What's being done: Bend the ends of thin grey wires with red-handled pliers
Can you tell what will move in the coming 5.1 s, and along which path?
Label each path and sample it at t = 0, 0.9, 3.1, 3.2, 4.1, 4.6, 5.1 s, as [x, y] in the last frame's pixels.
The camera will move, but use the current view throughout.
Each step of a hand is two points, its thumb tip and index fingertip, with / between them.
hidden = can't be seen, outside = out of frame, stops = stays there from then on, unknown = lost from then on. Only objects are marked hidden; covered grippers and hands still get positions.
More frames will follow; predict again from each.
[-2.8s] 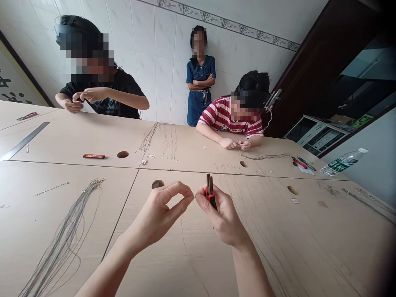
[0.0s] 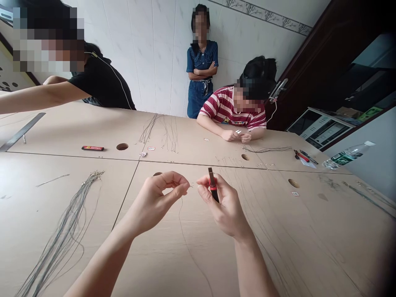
red-handled pliers: [213, 186] [207, 190] [205, 179] [204, 181] [221, 181] [229, 180] [220, 175]
thin grey wire: [181, 229] [182, 232] [134, 170] [134, 171] [170, 202] [178, 216] [177, 187]
right hand: [200, 186]/[200, 188] [196, 188]/[199, 194] [191, 176]/[194, 185] [190, 179]/[193, 187] [207, 176]/[208, 185] [215, 174]/[216, 184] [208, 172]/[209, 180]

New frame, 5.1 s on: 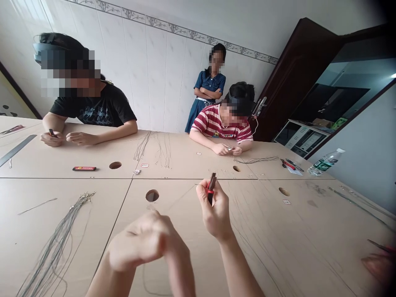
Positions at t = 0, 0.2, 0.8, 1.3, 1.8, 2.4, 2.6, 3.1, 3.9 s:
red-handled pliers: [211, 190] [203, 195] [201, 202] [205, 199] [202, 199] [203, 200] [203, 200] [202, 202] [209, 190]
thin grey wire: [170, 205] [153, 188] [166, 196] [164, 211] [162, 194] [162, 192] [162, 192] [161, 193] [158, 188]
left hand: [162, 233]/outside [103, 175]/[104, 182] [160, 167]/[180, 167] [182, 194]/[183, 203] [184, 196]/[180, 203] [182, 193]/[180, 202] [181, 193]/[181, 202] [183, 195]/[182, 203] [177, 188]/[175, 196]
right hand: [200, 187]/[202, 195] [192, 192]/[194, 200] [189, 198]/[193, 207] [192, 196]/[195, 204] [188, 196]/[193, 204] [189, 197]/[195, 206] [191, 196]/[196, 204] [190, 198]/[195, 206] [199, 187]/[197, 189]

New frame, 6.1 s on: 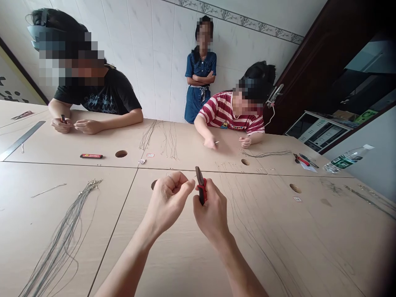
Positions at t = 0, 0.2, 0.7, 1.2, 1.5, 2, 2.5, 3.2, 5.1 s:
thin grey wire: [173, 183] [178, 185] [180, 189] [172, 196] [172, 194] [172, 191] [168, 201] [168, 198] [159, 176]
left hand: [192, 182]/[185, 196] [195, 185]/[183, 200] [197, 185]/[177, 203] [189, 191]/[168, 207] [189, 190]/[168, 204] [193, 193]/[173, 203] [185, 197]/[162, 212] [184, 192]/[165, 211] unknown
right hand: [201, 197]/[198, 194] [203, 198]/[202, 197] [205, 200]/[204, 198] [202, 198]/[204, 200] [201, 198]/[202, 199] [198, 197]/[198, 196] [199, 198]/[202, 202] [198, 198]/[200, 199] [206, 199]/[208, 201]

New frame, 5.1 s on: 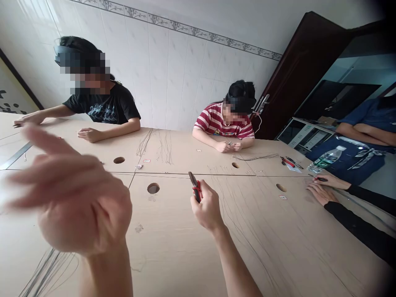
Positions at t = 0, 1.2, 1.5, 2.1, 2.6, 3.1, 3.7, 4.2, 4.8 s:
red-handled pliers: [196, 187] [197, 187] [193, 190] [195, 189] [193, 190] [191, 191] [190, 192] stops
thin grey wire: [155, 176] [169, 200] [157, 176] [168, 189] [170, 194] [170, 210] [170, 217] [160, 198] [155, 200]
right hand: [196, 195]/[197, 196] [198, 195]/[199, 196] [195, 199]/[195, 200] [197, 198]/[196, 198] [196, 197]/[194, 197] [195, 197]/[193, 199] [192, 197]/[191, 199] stops

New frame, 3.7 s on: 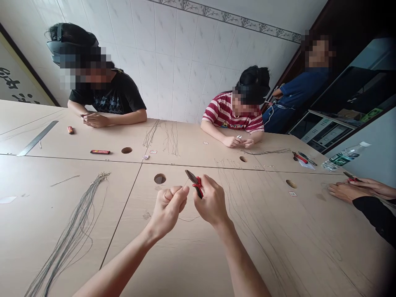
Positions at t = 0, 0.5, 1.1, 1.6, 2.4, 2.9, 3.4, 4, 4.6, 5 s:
red-handled pliers: [196, 183] [195, 183] [194, 185] [205, 184] [206, 189] [206, 190] [206, 187] [207, 188] [207, 190] [209, 191]
thin grey wire: [176, 206] [167, 188] [162, 190] [163, 192] [165, 186] [165, 186] [169, 187] [174, 190] [169, 187] [166, 186]
left hand: [187, 186]/[169, 204] [182, 174]/[187, 178] [186, 176]/[185, 184] [189, 181]/[187, 188] [186, 183]/[185, 190] stops
right hand: [199, 188]/[197, 190] [200, 191]/[197, 191] [198, 191]/[194, 190] [192, 185]/[195, 191] [192, 187]/[197, 196] [192, 188]/[196, 195] [191, 188]/[197, 198] [192, 188]/[198, 198] [194, 189]/[198, 196] [196, 189]/[200, 196]

